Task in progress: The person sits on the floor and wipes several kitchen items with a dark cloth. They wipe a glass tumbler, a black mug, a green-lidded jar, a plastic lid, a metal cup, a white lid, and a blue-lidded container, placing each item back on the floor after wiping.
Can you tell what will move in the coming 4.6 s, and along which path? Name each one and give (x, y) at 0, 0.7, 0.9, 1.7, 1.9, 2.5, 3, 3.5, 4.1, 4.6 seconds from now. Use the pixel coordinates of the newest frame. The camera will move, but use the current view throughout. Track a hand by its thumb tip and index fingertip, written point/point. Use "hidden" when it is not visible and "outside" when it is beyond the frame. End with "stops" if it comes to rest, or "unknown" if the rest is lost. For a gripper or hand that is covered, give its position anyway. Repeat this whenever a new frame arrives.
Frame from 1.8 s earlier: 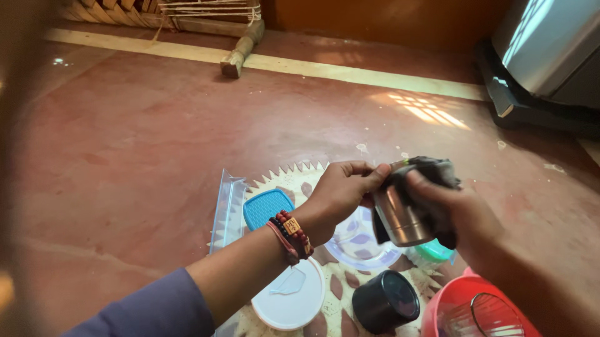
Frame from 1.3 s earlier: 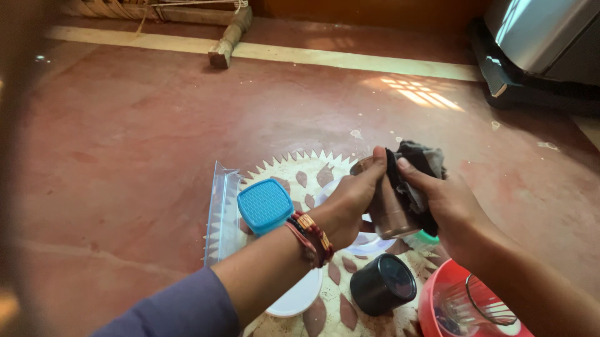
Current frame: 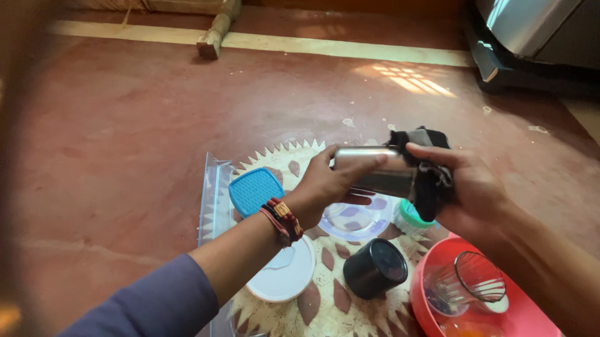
dark striped cloth: (427, 170) (377, 224) (377, 257) (439, 184) (446, 166) (411, 155) (398, 158) (360, 173) (358, 182) (356, 179)
steel cup: (373, 170) (359, 201) (369, 208) (394, 176) (400, 178) (396, 207) (373, 169) (353, 168) (349, 176) (348, 174)
left hand: (377, 159)/(361, 157) (355, 169)/(330, 205) (380, 175)/(366, 190) (403, 165)/(367, 150) (410, 169)/(369, 153) (406, 195)/(400, 166) (369, 180)/(368, 145) (346, 175)/(345, 154) (335, 176)/(342, 167) (333, 176)/(336, 174)
right hand: (415, 149)/(398, 152) (366, 250)/(355, 217) (390, 256)/(386, 242) (418, 149)/(395, 164) (419, 139)/(411, 152) (394, 152)/(408, 154) (389, 169)/(385, 160) (363, 190)/(362, 169) (363, 188)/(356, 177) (365, 191)/(355, 167)

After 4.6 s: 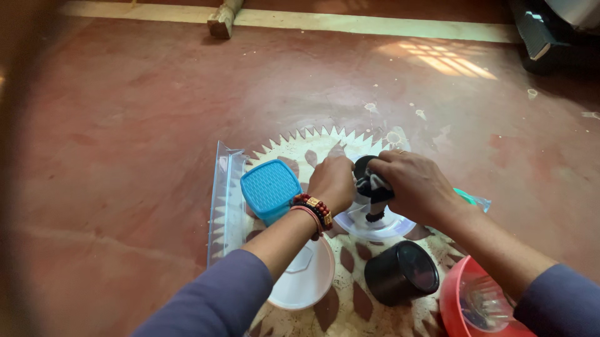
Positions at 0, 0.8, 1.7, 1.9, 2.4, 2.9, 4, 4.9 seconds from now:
dark striped cloth: (376, 187) (341, 218) (327, 218) (336, 221) (327, 221) (300, 246) (314, 242) (314, 239)
small clear plastic lid: (299, 259) (299, 259) (299, 259) (299, 259) (307, 247) (299, 244) (301, 244) (304, 243)
left hand: (349, 181)/(352, 178) (287, 255)/(281, 233) (279, 239)/(280, 223) (277, 234)/(282, 221) (297, 240)/(291, 245) (297, 233)/(294, 242) stops
right hand: (386, 201)/(375, 174) (324, 223)/(326, 207) (313, 199)/(317, 198) (322, 211)/(326, 206) (320, 230)/(322, 190) (312, 247)/(296, 239) (330, 248)/(313, 239) (338, 251)/(312, 239)

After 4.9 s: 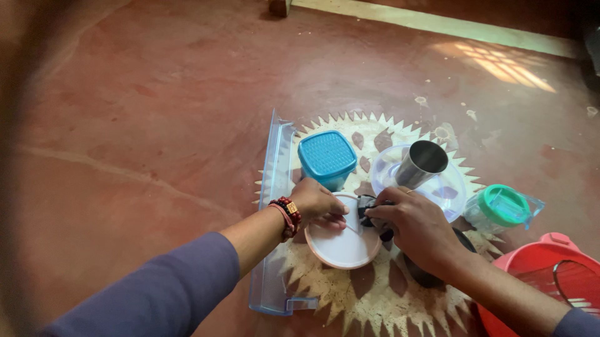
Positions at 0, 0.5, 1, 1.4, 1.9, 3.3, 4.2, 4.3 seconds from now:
dark striped cloth: (371, 213) (404, 194) (392, 196) (405, 186) (437, 186) (418, 203) (337, 221) (337, 219)
small clear plastic lid: (353, 217) (380, 193) (384, 191) (388, 190) (393, 189) hidden hidden hidden
left hand: (345, 209)/(341, 213) (363, 196)/(364, 196) (373, 169)/(377, 180) (388, 178)/(393, 170) (390, 187)/(392, 178) (385, 189)/(388, 188) (315, 212)/(321, 197) (313, 211)/(319, 198)
right hand: (394, 226)/(369, 212) (416, 181)/(407, 169) (384, 194)/(387, 176) (395, 181)/(406, 167) (436, 185)/(439, 159) (412, 204)/(415, 181) (344, 238)/(335, 214) (345, 238)/(335, 215)

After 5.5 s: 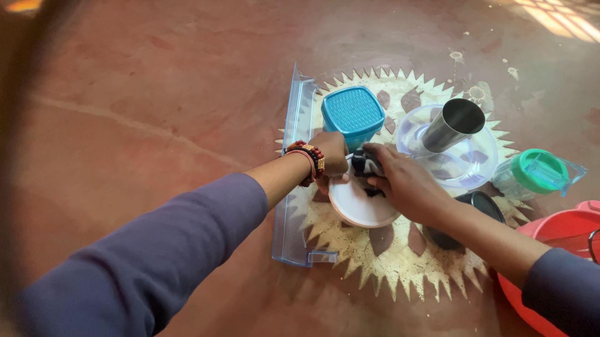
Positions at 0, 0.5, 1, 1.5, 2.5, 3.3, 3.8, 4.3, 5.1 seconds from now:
dark striped cloth: (367, 168) (403, 182) (472, 163) (489, 139) (453, 127) (466, 158) (454, 186) (438, 183) (466, 130)
round container with white lid: (364, 194) (370, 187) (414, 184) (426, 162) (410, 120) (413, 155) (405, 174) (393, 183) (396, 186)
left hand: (342, 174)/(341, 160) (343, 169)/(342, 172) (420, 180)/(368, 154) (473, 164)/(374, 100) (446, 71)/(420, 98) (458, 144)/(374, 109) (422, 194)/(385, 151) (401, 207)/(375, 170) (400, 94)/(390, 92)
right hand: (370, 180)/(366, 147) (393, 184)/(398, 173) (462, 152)/(446, 163) (499, 109)/(467, 120) (461, 138)/(460, 96) (473, 147)/(435, 150) (460, 168)/(442, 171) (435, 184)/(432, 186) (463, 136)/(460, 122)

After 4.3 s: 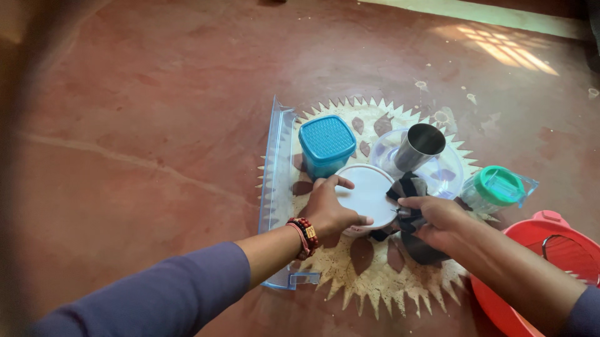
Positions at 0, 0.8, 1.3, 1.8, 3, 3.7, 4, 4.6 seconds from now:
dark striped cloth: (406, 198) (419, 149) (369, 111) (343, 129) (411, 137) (384, 131) (384, 125) (393, 136)
square blue-lidded container: (327, 145) (327, 145) (332, 135) (319, 132) (382, 146) (373, 163) stops
left hand: (370, 221)/(347, 188) (358, 120)/(351, 119) (341, 140)/(327, 123) (320, 124)/(306, 128) (359, 124)/(356, 124) (364, 106)/(367, 137) (365, 104)/(368, 131) (366, 107)/(364, 140)
right hand: (403, 199)/(401, 201) (416, 154)/(414, 142) (368, 109)/(365, 106) (337, 128)/(342, 120) (404, 137)/(411, 125) (380, 141)/(388, 123) (380, 139)/(389, 104) (379, 154)/(397, 124)

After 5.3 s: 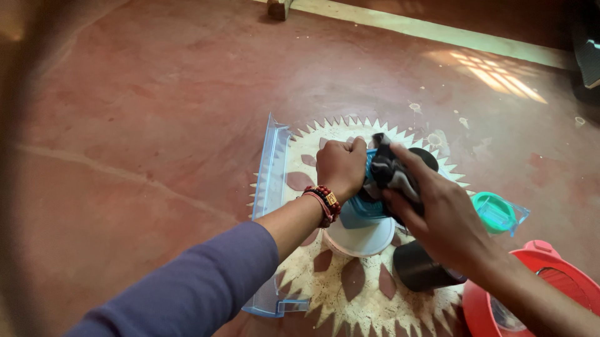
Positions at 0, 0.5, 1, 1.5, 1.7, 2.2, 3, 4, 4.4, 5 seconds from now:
dark striped cloth: (390, 175) (393, 160) (407, 162) (421, 171) (408, 168) (389, 169) (399, 168) (399, 168) (410, 169) (403, 160)
square blue-lidded container: (367, 194) (376, 194) (379, 191) (380, 190) (383, 195) (376, 200) (369, 195) (376, 196) stops
left hand: (361, 138)/(359, 168) (361, 137)/(359, 165) (359, 136)/(359, 164) (365, 134)/(362, 163) (372, 135)/(366, 163) (368, 136)/(364, 163) (369, 133)/(362, 166) (360, 148)/(356, 151) (380, 141)/(382, 155) (377, 138)/(365, 169)
right hand: (386, 197)/(394, 146) (376, 170)/(377, 159) (384, 173)/(397, 173) (396, 179)/(406, 185) (392, 183)/(403, 168) (369, 177)/(380, 160) (383, 196)/(396, 163) (381, 177)/(398, 141) (384, 179)/(391, 167) (386, 163)/(393, 160)

